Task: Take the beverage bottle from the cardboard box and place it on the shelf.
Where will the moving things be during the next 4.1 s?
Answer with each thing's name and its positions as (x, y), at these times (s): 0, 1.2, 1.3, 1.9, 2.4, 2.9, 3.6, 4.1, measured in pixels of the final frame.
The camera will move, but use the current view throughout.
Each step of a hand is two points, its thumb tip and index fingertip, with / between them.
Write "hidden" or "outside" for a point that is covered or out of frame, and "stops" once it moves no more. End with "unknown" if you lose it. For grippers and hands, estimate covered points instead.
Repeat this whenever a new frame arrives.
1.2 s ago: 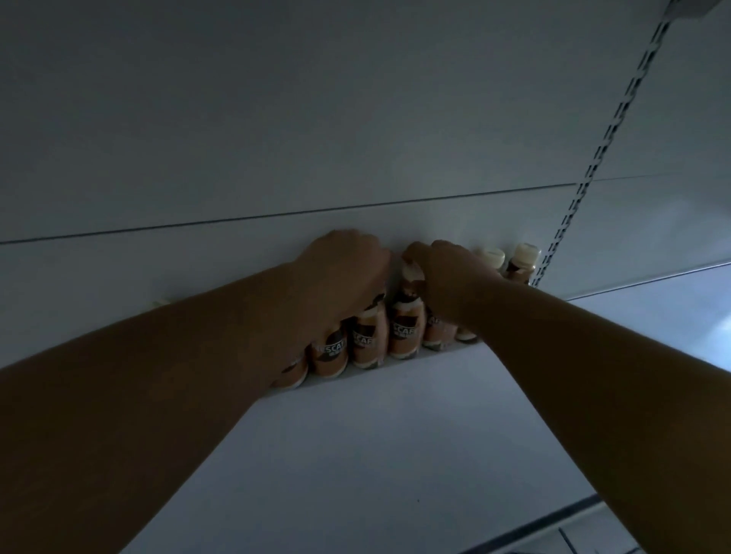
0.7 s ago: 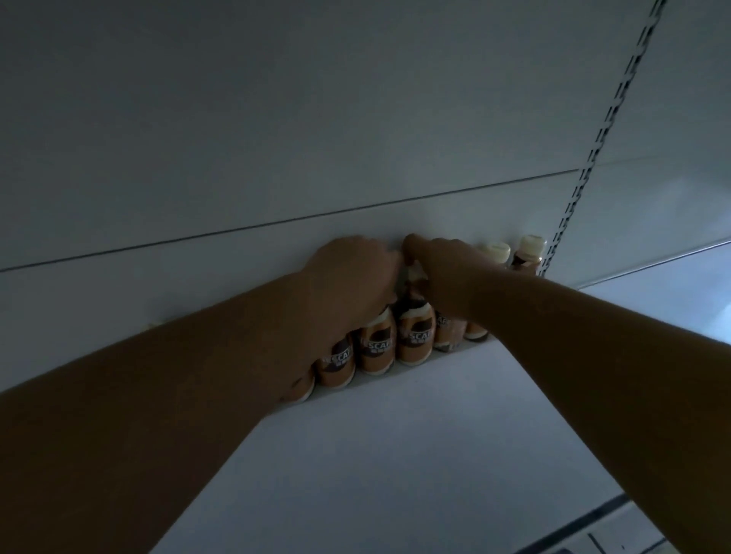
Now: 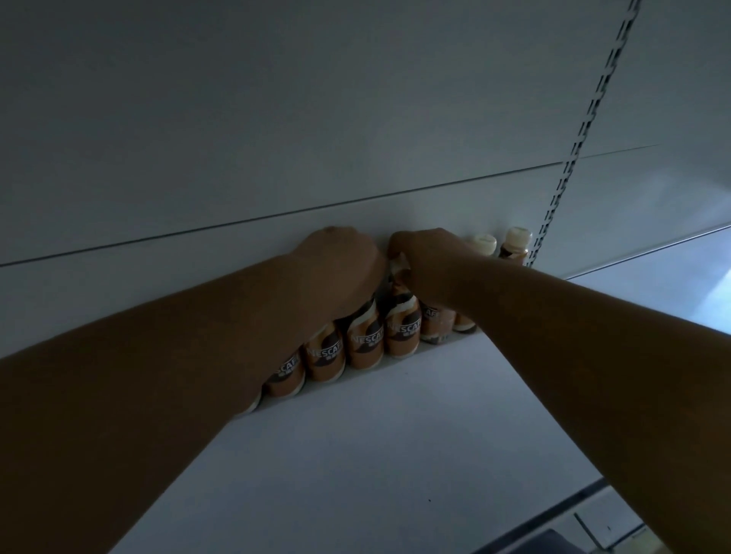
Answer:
Nescafe coffee bottle: (363, 328) (364, 328) (366, 329) (381, 339) (381, 339) (381, 339) (381, 339) hidden
Nescafe coffee bottle: (436, 320) (436, 320) (436, 320) (452, 307) (450, 311) (448, 304) (451, 303) (457, 315)
Nescafe coffee bottle: (472, 290) (472, 290) (472, 290) (517, 282) (519, 282) (517, 280) (518, 276) (551, 268)
Nescafe coffee bottle: (512, 257) (512, 257) (512, 257) (512, 257) (512, 257) (512, 257) (512, 257) (517, 281)
left hand: (369, 269)/(367, 267) (370, 274)/(369, 261) (383, 264)/(381, 256) (471, 253)/(461, 248) (469, 264)/(458, 249) (460, 255)/(452, 250) (458, 248)/(452, 245) (504, 238)/(501, 228)
right hand: (399, 262)/(390, 252) (398, 269)/(394, 242) (415, 271)/(411, 232) (481, 250)/(490, 239) (479, 247)/(478, 234) (483, 248)/(471, 231) (483, 251)/(464, 233) (519, 245)/(509, 226)

